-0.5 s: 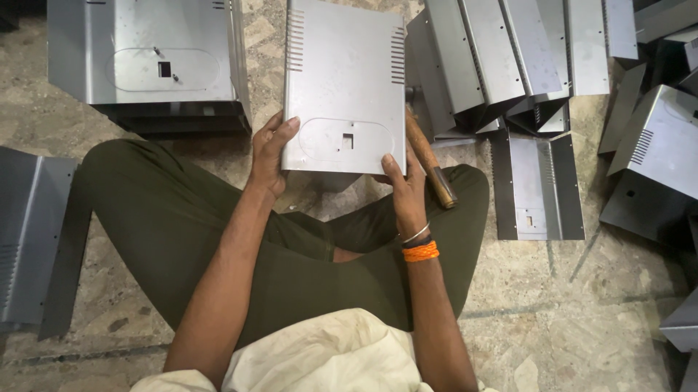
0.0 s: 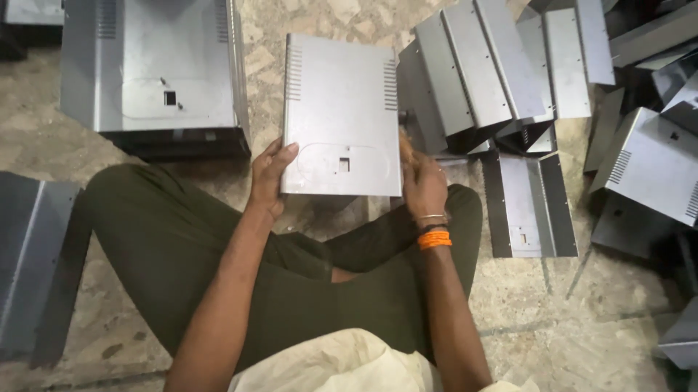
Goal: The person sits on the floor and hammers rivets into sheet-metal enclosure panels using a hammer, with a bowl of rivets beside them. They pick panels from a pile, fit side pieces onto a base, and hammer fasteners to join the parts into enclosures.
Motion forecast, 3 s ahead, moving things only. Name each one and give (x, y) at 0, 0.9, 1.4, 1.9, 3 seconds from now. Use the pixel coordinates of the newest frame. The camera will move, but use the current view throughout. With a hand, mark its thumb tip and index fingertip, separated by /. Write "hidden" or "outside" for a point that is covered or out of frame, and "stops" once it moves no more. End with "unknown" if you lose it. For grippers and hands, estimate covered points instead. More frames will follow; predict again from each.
wooden-handled hammer: (412, 161) (462, 128) (400, 178) (375, 198) (393, 184)
right hand: (407, 163)/(412, 154) (434, 142)/(440, 145) (385, 217)/(393, 209) (365, 230)/(372, 230) (375, 230)/(382, 227)

